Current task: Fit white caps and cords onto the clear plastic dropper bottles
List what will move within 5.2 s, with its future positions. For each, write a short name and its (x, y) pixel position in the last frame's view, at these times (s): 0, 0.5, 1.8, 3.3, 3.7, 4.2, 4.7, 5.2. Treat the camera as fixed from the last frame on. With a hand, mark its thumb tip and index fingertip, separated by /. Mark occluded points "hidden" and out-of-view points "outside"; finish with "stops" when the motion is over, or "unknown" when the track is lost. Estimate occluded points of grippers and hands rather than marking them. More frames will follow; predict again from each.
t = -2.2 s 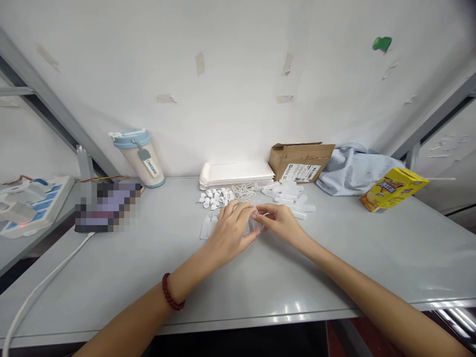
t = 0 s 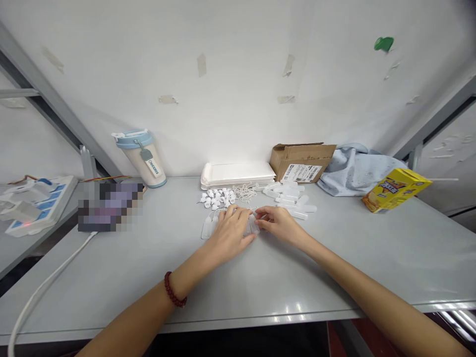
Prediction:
clear plastic dropper bottle: hidden hidden (279, 188) (252, 207) (252, 212) (252, 213) (253, 215) (258, 214)
small white cord: hidden hidden (238, 188) (241, 203) (246, 208) (248, 208) (251, 210) hidden
left hand: (254, 234)/(254, 219) (254, 234)/(254, 218) (232, 196)/(241, 199) (242, 203)/(240, 202) (246, 210)/(248, 208) (249, 211)/(249, 208) (251, 214)/(253, 210) (260, 224)/(262, 208)
right hand: (256, 221)/(253, 216) (256, 221)/(253, 216) (289, 194)/(275, 186) (259, 214)/(252, 205) (257, 219)/(249, 208) (256, 219)/(249, 210) (254, 220)/(249, 210) (257, 212)/(257, 208)

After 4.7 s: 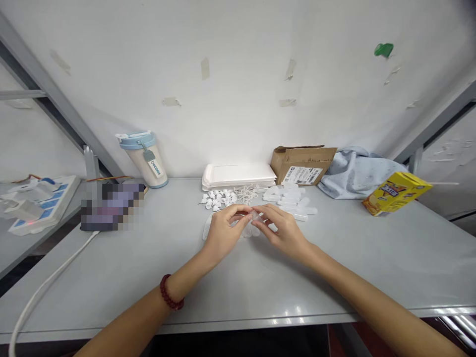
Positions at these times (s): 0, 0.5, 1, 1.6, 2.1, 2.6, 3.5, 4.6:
clear plastic dropper bottle: (254, 216) (260, 215) (261, 220) (261, 222) (262, 224) stops
left hand: (252, 216)/(254, 211) (261, 226)/(264, 210) (265, 226)/(267, 209) (264, 231)/(263, 213) (264, 233)/(262, 217) (264, 232)/(263, 216) (266, 233)/(260, 213) (241, 185)/(243, 190)
right hand: (256, 221)/(251, 212) (258, 214)/(259, 210) (261, 209)/(262, 212) (265, 212)/(261, 216) (265, 213)/(259, 218) (265, 214)/(260, 218) (278, 207)/(276, 210) (297, 216)/(290, 212)

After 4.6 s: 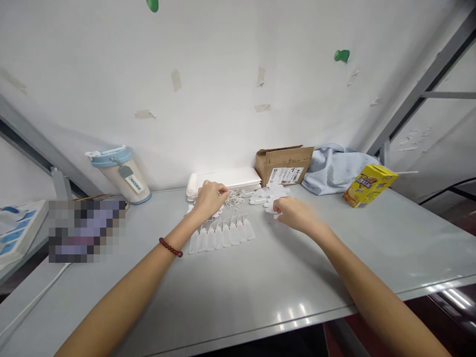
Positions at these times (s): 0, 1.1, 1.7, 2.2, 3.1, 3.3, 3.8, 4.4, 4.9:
clear plastic dropper bottle: (274, 210) (260, 213) (251, 217) (244, 217) (241, 223) (242, 223) (243, 222) (241, 225) (241, 218)
small white cord: (227, 190) (231, 218) (234, 220) (235, 219) (237, 218) (238, 219) (239, 219) (236, 220) hidden
left hand: (226, 192)/(229, 197) (229, 221)/(234, 223) (231, 222)/(236, 224) (231, 222)/(235, 223) (235, 222)/(238, 221) (236, 222)/(239, 222) (237, 223)/(239, 222) (237, 222)/(237, 222) (237, 225)/(238, 214)
right hand: (283, 217)/(277, 214) (260, 217)/(258, 213) (252, 222)/(249, 214) (247, 223)/(239, 211) (245, 229)/(234, 218) (245, 228)/(233, 219) (249, 227)/(237, 219) (246, 229)/(234, 222) (243, 224)/(237, 212)

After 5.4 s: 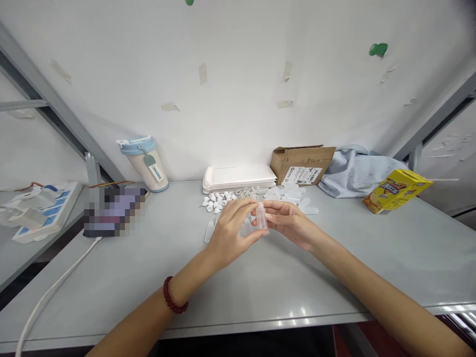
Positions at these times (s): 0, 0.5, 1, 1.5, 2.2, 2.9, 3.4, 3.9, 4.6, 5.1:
clear plastic dropper bottle: (261, 216) (260, 222) (262, 223) (270, 219) (270, 224) stops
left hand: (264, 228)/(263, 207) (264, 232)/(264, 211) (264, 232)/(265, 211) (277, 232)/(275, 211) (278, 234)/(271, 218) (269, 216)/(263, 209) (238, 200)/(245, 201) (239, 199)/(243, 204) (240, 190)/(243, 193) (246, 195)/(249, 198)
right hand: (265, 215)/(255, 205) (262, 222)/(254, 223) (259, 219)/(257, 215) (270, 215)/(266, 217) (269, 219)/(268, 221) (275, 207)/(276, 209) (283, 208)/(280, 204) (283, 216)/(277, 210) (279, 209)/(276, 204) (276, 207)/(274, 201)

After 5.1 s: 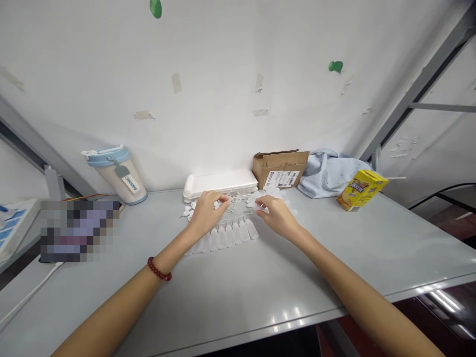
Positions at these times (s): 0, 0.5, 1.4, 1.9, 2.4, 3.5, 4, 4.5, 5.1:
clear plastic dropper bottle: (257, 206) (244, 212) (241, 216) (238, 220) (238, 217) (242, 223) (243, 223) (253, 226) (259, 224)
small white cord: (230, 199) (227, 213) (231, 218) (233, 218) (234, 216) hidden hidden hidden hidden
left hand: (227, 202)/(230, 205) (225, 215)/(227, 216) (229, 220)/(233, 223) (234, 221)/(237, 222) (233, 221)/(236, 221) (243, 234)/(244, 219) (243, 234)/(242, 213) (257, 233)/(254, 215) (264, 232)/(258, 217)
right hand: (258, 212)/(255, 206) (246, 219)/(241, 209) (243, 220)/(235, 212) (242, 225)/(233, 217) (240, 223)/(234, 214) (238, 225)/(229, 213) (242, 224)/(229, 217) (250, 219)/(248, 216) (257, 221)/(253, 217)

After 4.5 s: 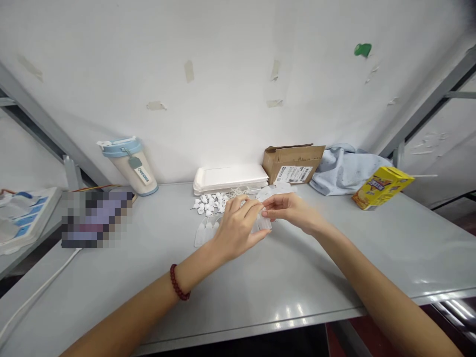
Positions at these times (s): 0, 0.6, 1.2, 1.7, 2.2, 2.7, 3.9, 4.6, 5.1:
left hand: (269, 228)/(266, 210) (275, 227)/(269, 212) (275, 231)/(268, 218) (274, 233)/(268, 220) (274, 233)/(268, 220) (266, 213)/(261, 199) (230, 197)/(240, 196) (227, 187)/(237, 179) (226, 181)/(234, 173)
right hand: (263, 213)/(260, 211) (268, 216)/(263, 211) (270, 220)/(265, 215) (269, 220)/(265, 216) (269, 220)/(265, 217) (271, 214)/(270, 209) (282, 206)/(275, 202) (274, 197)/(271, 190) (271, 197)/(269, 192)

